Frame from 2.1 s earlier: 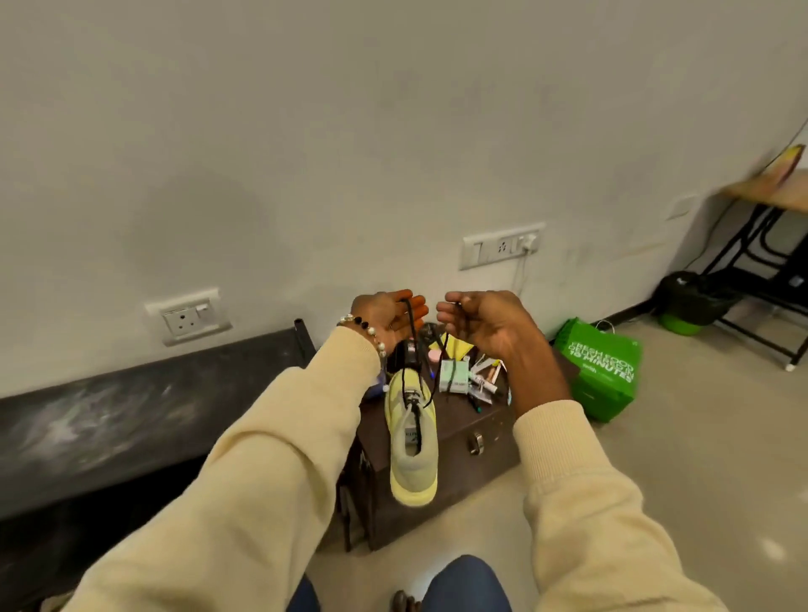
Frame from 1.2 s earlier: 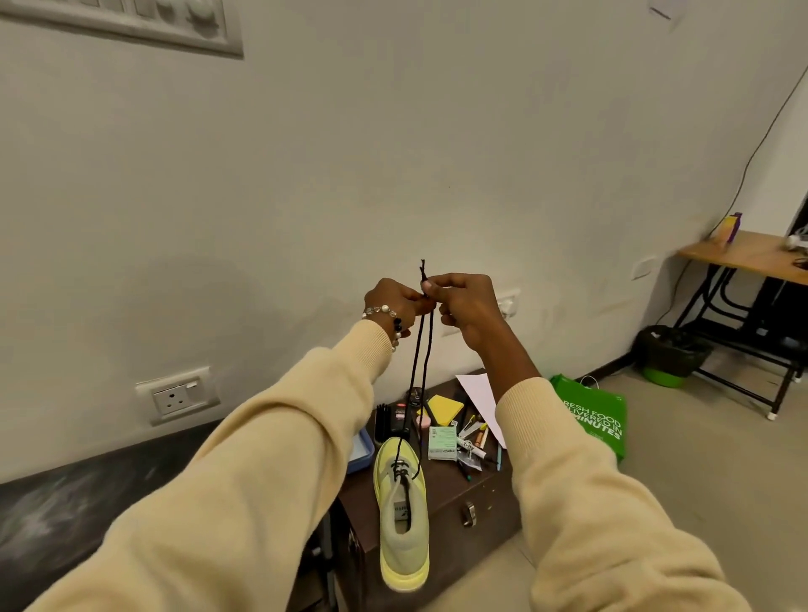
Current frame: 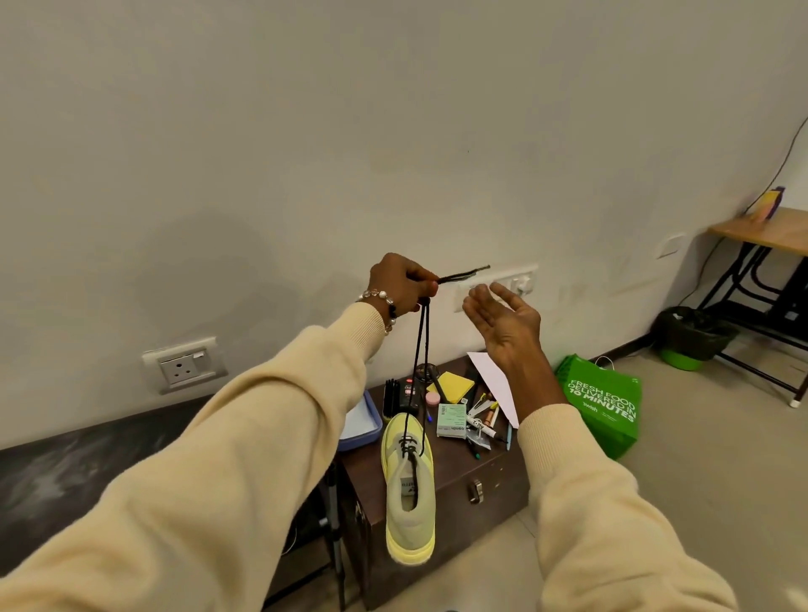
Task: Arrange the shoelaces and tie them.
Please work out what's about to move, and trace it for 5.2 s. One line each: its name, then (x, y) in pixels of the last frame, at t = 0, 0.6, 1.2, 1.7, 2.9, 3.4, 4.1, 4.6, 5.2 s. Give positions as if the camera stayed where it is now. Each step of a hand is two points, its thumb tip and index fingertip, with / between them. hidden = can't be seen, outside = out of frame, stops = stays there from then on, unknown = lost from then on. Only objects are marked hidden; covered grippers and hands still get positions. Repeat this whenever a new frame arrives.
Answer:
left hand: (433, 288)/(432, 281) (432, 278)/(430, 276) (438, 291)/(440, 281) (403, 284)/(402, 284) (384, 376)/(391, 375) (412, 431)/(412, 425) (415, 422)/(412, 416) (403, 451)/(397, 450) (409, 474)/(405, 461)
right hand: (474, 294)/(484, 289) (434, 271)/(440, 259) (451, 318)/(450, 313) (413, 328)/(403, 332) (413, 392)/(407, 400) (420, 402)/(421, 413) (428, 406)/(421, 411) (416, 457)/(413, 457) (417, 475)/(425, 473)

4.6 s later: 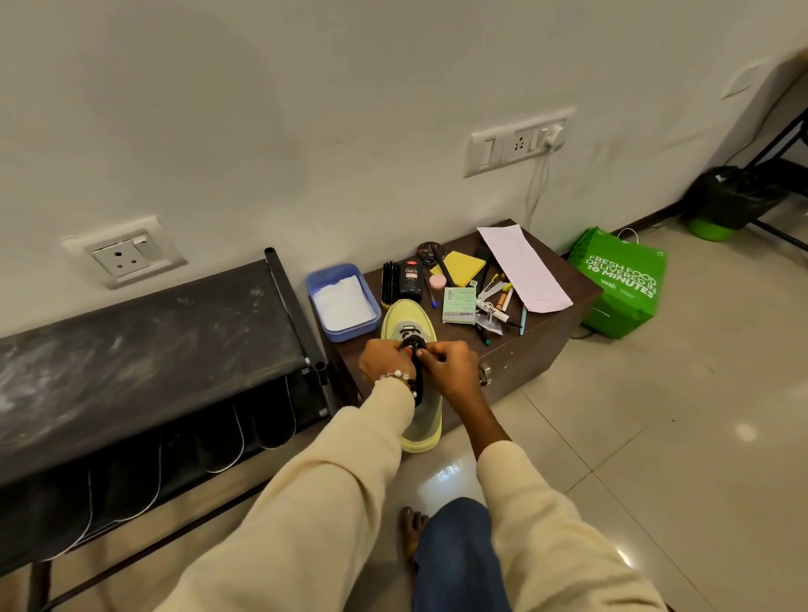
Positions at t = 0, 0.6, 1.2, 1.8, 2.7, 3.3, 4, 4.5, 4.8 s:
yellow and grey sneaker with black laces: (415, 374) (415, 374) (412, 374) (412, 372) (414, 381) (293, 513) outside outside outside
left hand: (405, 345)/(399, 344) (412, 369)/(408, 355) (405, 369)/(401, 365) (407, 369)/(385, 356) (430, 393)/(403, 389) (309, 478)/(280, 451) outside outside outside
right hand: (420, 352)/(416, 351) (422, 369)/(431, 366) (421, 380)/(420, 367) (412, 360)/(445, 349) (430, 380)/(444, 368) (309, 470)/(343, 443) outside outside outside

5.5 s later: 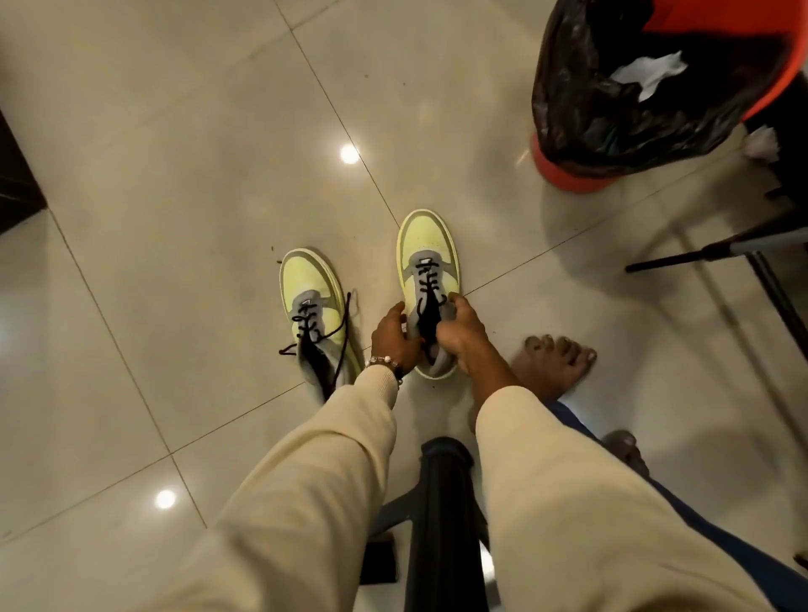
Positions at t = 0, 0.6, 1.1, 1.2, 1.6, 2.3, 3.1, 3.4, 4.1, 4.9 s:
yellow and grey sneaker with black laces: (318, 323) (314, 326) (282, 301) (280, 274) hidden hidden hidden hidden hidden hidden
left hand: (425, 340)/(401, 306) (327, 371)/(307, 377) (288, 352)/(288, 357) (293, 327)/(292, 332) (729, 459)/(626, 371) unknown
right hand: (437, 321)/(450, 294) (353, 364)/(348, 334) (316, 348)/(335, 307) (316, 327)/(352, 282) outside unknown

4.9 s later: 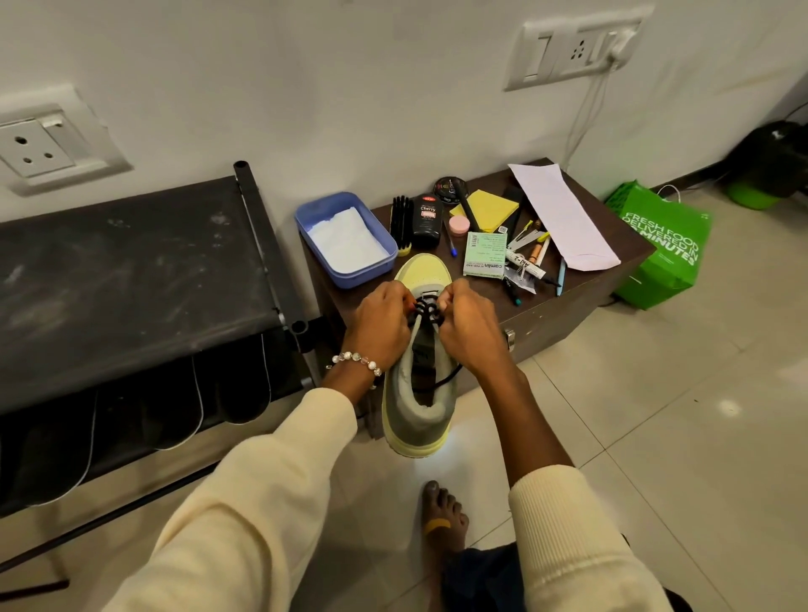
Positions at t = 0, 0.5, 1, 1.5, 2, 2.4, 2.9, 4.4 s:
left hand: (401, 304)/(406, 300) (405, 302)/(407, 298) (405, 301)/(408, 297) (406, 312)/(417, 306) (397, 301)/(402, 293) (410, 310)/(414, 300) (399, 302)/(400, 293) (389, 298)/(388, 288)
right hand: (451, 315)/(441, 309) (451, 310)/(440, 308) (448, 311)/(442, 313) (448, 330)/(439, 319) (455, 309)/(450, 315) (446, 333)/(436, 315) (450, 305)/(448, 316) (452, 299)/(459, 299)

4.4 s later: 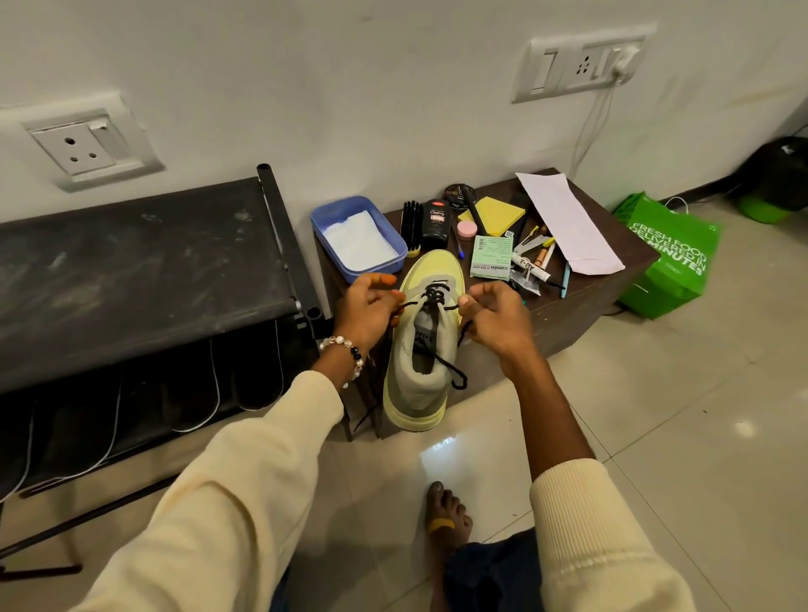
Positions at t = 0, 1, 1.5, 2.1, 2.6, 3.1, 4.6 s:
yellow and grey sneaker with black laces: (424, 341) (425, 340) (431, 361) (442, 396) (446, 378) (446, 360) (435, 343)
left hand: (398, 293)/(397, 283) (396, 290)/(400, 295) (415, 198)/(440, 195) outside outside outside outside
right hand: (458, 294)/(465, 294) (482, 301)/(484, 312) (517, 190)/(518, 185) outside outside outside (444, 46)/(421, 61)

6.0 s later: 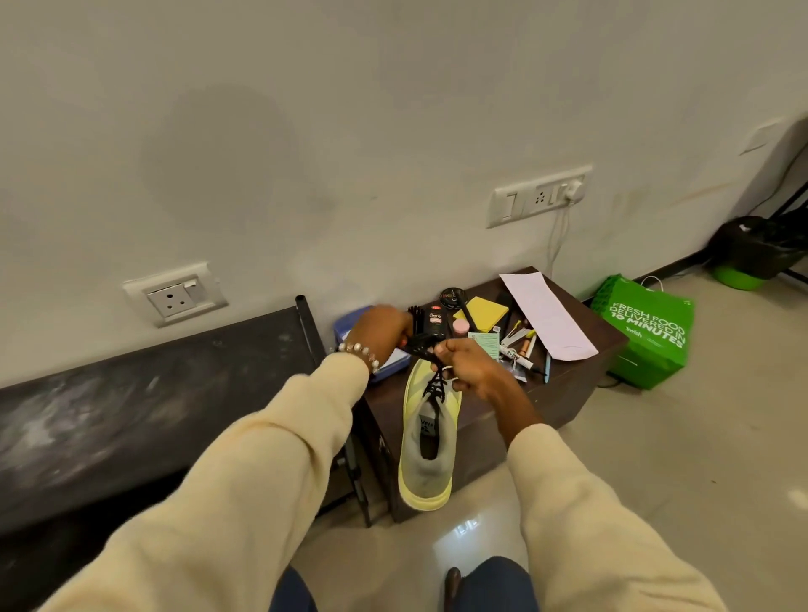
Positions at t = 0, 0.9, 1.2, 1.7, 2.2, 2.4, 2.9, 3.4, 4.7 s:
left hand: (400, 336)/(407, 336) (436, 384)/(430, 389) (423, 407)/(420, 402) (431, 432)/(428, 421) (427, 420)/(423, 391) (427, 412)/(419, 392) (429, 416)/(413, 397) (428, 419)/(411, 406) (435, 433)/(412, 407)
right hand: (439, 347)/(430, 358) (436, 361)/(427, 371) (436, 387)/(431, 394) (440, 425)/(439, 423) (447, 428)/(452, 418) (444, 422)/(446, 418) (445, 409)/(446, 411) (430, 428)/(429, 412) (438, 429)/(463, 412)

